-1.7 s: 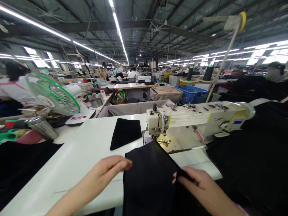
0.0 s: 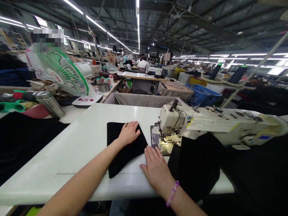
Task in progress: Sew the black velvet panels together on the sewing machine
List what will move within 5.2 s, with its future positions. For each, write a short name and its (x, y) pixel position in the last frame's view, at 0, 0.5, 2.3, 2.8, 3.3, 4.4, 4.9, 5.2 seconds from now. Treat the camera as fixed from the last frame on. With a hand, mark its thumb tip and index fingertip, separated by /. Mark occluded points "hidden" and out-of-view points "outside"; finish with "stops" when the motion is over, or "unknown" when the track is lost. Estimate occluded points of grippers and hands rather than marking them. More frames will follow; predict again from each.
small black velvet piece: (124, 147) (126, 136) hidden hidden hidden hidden hidden hidden
left hand: (139, 130)/(139, 124) (137, 145)/(139, 133) unknown
right hand: (140, 164)/(144, 150) (168, 168)/(166, 156) unknown

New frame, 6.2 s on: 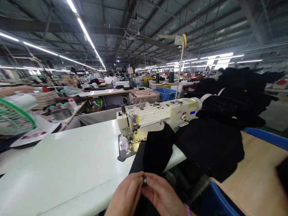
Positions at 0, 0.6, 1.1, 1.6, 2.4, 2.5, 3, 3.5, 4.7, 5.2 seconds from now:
metal bobbin case: (144, 180) (140, 171) (141, 169) (125, 161) (121, 161) stops
empty silver bobbin: (145, 180) (141, 171) (144, 169) (152, 163) (176, 100) (176, 100) (159, 99) (153, 104) hidden hidden
left hand: (140, 189)/(145, 181) (138, 174)/(141, 173) (140, 175)/(142, 173) (127, 163)/(129, 158) (160, 104)/(158, 102) (160, 105)/(157, 103) (155, 112)/(153, 114) (151, 105)/(151, 109) (146, 105)/(146, 107) (152, 106)/(149, 105)
right hand: (148, 180)/(142, 176) (144, 169)/(140, 168) (147, 169)/(144, 167) (155, 163)/(152, 159) (176, 102)/(176, 98) (177, 103)/(176, 99) (158, 100)/(159, 99) (151, 101)/(152, 101) (153, 103)/(155, 99) (155, 103)/(155, 99)

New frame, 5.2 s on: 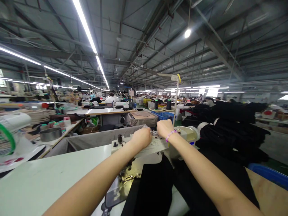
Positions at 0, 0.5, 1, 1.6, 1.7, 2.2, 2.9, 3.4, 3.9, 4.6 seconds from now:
large black velvet panel: (151, 189) (151, 189) (151, 189) (151, 189) (151, 189) (151, 189) (144, 211) (151, 198) stops
pink thread snips: hidden hidden hidden hidden hidden hidden (168, 160) (165, 159) (175, 149) (160, 136)
left hand: (152, 136)/(148, 134) (151, 134)/(150, 135) (150, 133)/(151, 131) (152, 134)/(154, 136) (153, 134)/(154, 136) (153, 135)/(154, 136) (154, 136)/(155, 134) (153, 136)/(155, 134) (152, 135)/(152, 134) (152, 136)/(152, 137)
right hand: (154, 133)/(155, 127) (154, 132)/(155, 127) (154, 133)/(155, 128) (157, 129)/(157, 126) (163, 124)/(163, 121) (168, 113)/(169, 112) (154, 185)/(150, 178) (163, 165)/(165, 160) (177, 152)/(174, 157) (162, 138)/(159, 136)

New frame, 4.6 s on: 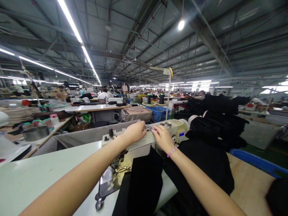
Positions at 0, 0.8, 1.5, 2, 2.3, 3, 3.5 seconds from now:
metal bobbin case: (99, 204) (99, 204) (99, 204) (103, 203) outside outside outside
bobbin wound with black thread: hidden (152, 177) (131, 209) (128, 214) outside outside outside
pink thread snips: (152, 129) (161, 149) (161, 153) stops
left hand: (144, 129)/(144, 130) (153, 181)/(154, 176) (136, 208)/(133, 212) (108, 211)/(114, 205) (118, 213)/(124, 211) outside/(125, 210) outside
right hand: (153, 131)/(151, 128) (163, 151)/(160, 150) outside (129, 213)/outside outside (137, 211)/outside (140, 201)/(135, 197)

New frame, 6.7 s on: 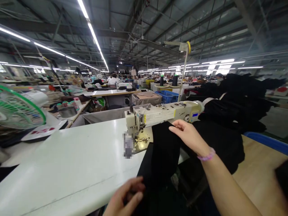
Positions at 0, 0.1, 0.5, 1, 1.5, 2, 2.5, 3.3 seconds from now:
large black velvet panel: (161, 153) (163, 157) (153, 167) (130, 126) (131, 175) (130, 172) (127, 170) (119, 167)
right hand: (169, 127)/(170, 129) (171, 129)/(172, 129) (164, 122)/(168, 123) (175, 122)/(175, 123) (154, 168)/(153, 172) (147, 150)/(147, 150) (142, 147)/(143, 148) (137, 150)/(135, 152)

